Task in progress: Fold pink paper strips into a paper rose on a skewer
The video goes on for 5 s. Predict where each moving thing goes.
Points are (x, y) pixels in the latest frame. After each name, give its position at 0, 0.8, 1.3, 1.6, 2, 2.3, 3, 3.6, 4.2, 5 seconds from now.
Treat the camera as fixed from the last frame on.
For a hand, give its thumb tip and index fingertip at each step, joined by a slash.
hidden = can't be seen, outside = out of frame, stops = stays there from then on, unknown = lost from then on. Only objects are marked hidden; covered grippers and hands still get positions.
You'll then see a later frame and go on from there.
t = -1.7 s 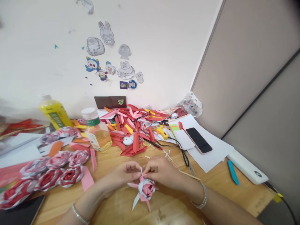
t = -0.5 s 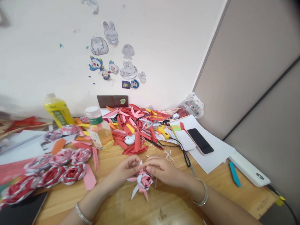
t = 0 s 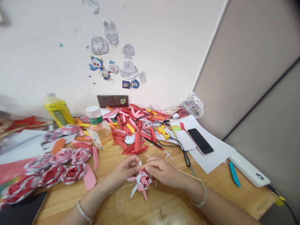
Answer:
pink and white paper rose: (144, 181) (144, 161) (146, 165) (149, 169) (148, 170) (150, 174) (147, 185) (148, 182) stops
left hand: (144, 166)/(140, 168) (138, 156)/(135, 157) (141, 159)/(140, 155) (145, 165)/(148, 160) (146, 164)/(148, 160) (147, 166)/(145, 166) (151, 170)/(142, 172) (150, 173)/(143, 175) (150, 175)/(145, 178) (145, 170)/(141, 172)
right hand: (145, 167)/(144, 180) (152, 152)/(150, 151) (149, 157)/(147, 155) (148, 159)/(146, 158) (148, 161)/(148, 159) (146, 164)/(148, 163) (145, 171)/(149, 169) (144, 171)/(147, 170) (146, 175)/(146, 173) (145, 171)/(143, 172)

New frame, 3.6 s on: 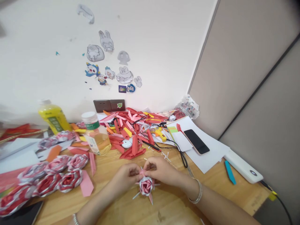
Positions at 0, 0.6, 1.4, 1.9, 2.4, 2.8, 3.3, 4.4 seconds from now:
pink and white paper rose: (146, 185) (146, 187) (147, 185) (144, 185) (143, 185) (144, 184) (144, 182) (147, 162)
left hand: (148, 175)/(142, 178) (148, 178)/(143, 181) (143, 172)/(139, 175) (144, 170)/(139, 174) (144, 170)/(138, 173) (144, 170)/(138, 173) (144, 169)/(138, 172) (140, 164)/(134, 168)
right hand: (142, 174)/(145, 173) (144, 178)/(144, 176) (143, 174)/(141, 176) (144, 173)/(141, 178) (143, 176)/(144, 184) (142, 173)/(145, 184) (143, 167)/(143, 180) (151, 152)/(148, 152)

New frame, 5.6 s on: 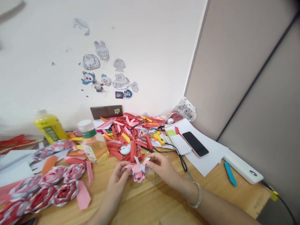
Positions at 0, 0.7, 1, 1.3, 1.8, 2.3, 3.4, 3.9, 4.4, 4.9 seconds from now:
pink and white paper rose: (139, 173) (144, 179) (143, 187) (142, 195) (143, 195) (145, 197) (143, 199) (144, 197) (142, 193) (142, 191)
left hand: (134, 166)/(131, 166) (141, 176)/(144, 169) (143, 174)/(140, 177) (145, 179)/(142, 185) (143, 177)/(139, 188) (144, 183)/(141, 192) (142, 183)/(139, 184) (144, 180)/(139, 185) (143, 176)/(139, 181) (142, 174)/(139, 180)
right hand: (146, 162)/(145, 162) (144, 169)/(143, 169) (142, 174)/(146, 174) (139, 179)/(144, 178) (142, 180)/(146, 181) (144, 185)/(145, 184) (142, 183)/(141, 185) (141, 183)/(140, 186) (142, 179)/(141, 188) (141, 177)/(143, 189)

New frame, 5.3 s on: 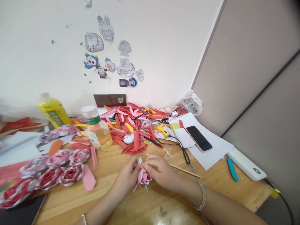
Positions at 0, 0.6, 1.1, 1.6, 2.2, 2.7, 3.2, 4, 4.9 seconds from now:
pink and white paper rose: (145, 176) (142, 172) (140, 169) (139, 167) (145, 161) (149, 168) (148, 167) (147, 172) (147, 184)
left hand: (145, 164)/(142, 167) (144, 160)/(140, 164) (145, 161)/(140, 161) (145, 162)/(141, 161) (142, 158)/(138, 162) (145, 162)/(148, 156) (146, 161)/(147, 156) (147, 166)/(146, 166) (150, 172)/(144, 175)
right hand: (144, 165)/(144, 175) (143, 168)/(138, 166) (145, 168)/(138, 160) (145, 172)/(139, 159) (149, 152)/(150, 152) (148, 158)/(146, 155) (148, 157)/(148, 155) (146, 167)/(149, 166) (147, 170)/(148, 171)

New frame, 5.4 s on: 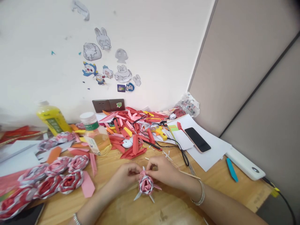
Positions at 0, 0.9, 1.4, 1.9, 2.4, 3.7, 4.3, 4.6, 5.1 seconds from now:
pink and white paper rose: (146, 184) (146, 190) (143, 187) (144, 183) (145, 184) (140, 160) (146, 163) (147, 169) (146, 176)
left hand: (146, 175)/(144, 178) (146, 174)/(144, 175) (145, 170)/(140, 174) (143, 168)/(140, 173) (142, 168)/(141, 173) (131, 158)/(131, 160) (138, 163)/(139, 165) (139, 163)/(140, 160) (145, 165)/(145, 164)
right hand: (146, 174)/(147, 174) (145, 177)/(143, 179) (145, 175)/(141, 180) (146, 172)/(140, 174) (145, 173)/(140, 180) (155, 148)/(150, 152) (150, 153)/(149, 152) (149, 158)/(147, 159) (146, 164)/(145, 162)

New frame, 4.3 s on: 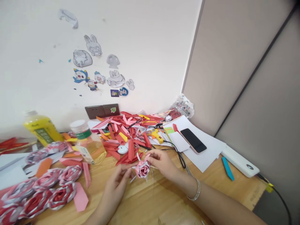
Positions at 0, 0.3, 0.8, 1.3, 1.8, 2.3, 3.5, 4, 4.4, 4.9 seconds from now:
pink and white paper rose: (142, 169) (143, 175) (142, 183) (143, 183) (145, 192) (147, 190) (142, 200) (142, 200) (142, 203) (141, 198)
left hand: (134, 169)/(135, 171) (135, 170)/(136, 166) (141, 172)/(141, 170) (141, 176)/(139, 176) (144, 179)/(140, 182) (142, 179)/(138, 188) (143, 186)/(139, 189) (143, 188)/(140, 191) (143, 189)/(139, 191) (140, 183)/(137, 183)
right hand: (146, 158)/(145, 157) (145, 163)/(143, 164) (142, 170)/(141, 168) (142, 176)/(143, 177) (139, 177)/(142, 176) (141, 178)/(145, 180) (140, 187)/(143, 185) (144, 187)/(143, 188) (143, 188)/(141, 189) (140, 183)/(138, 185)

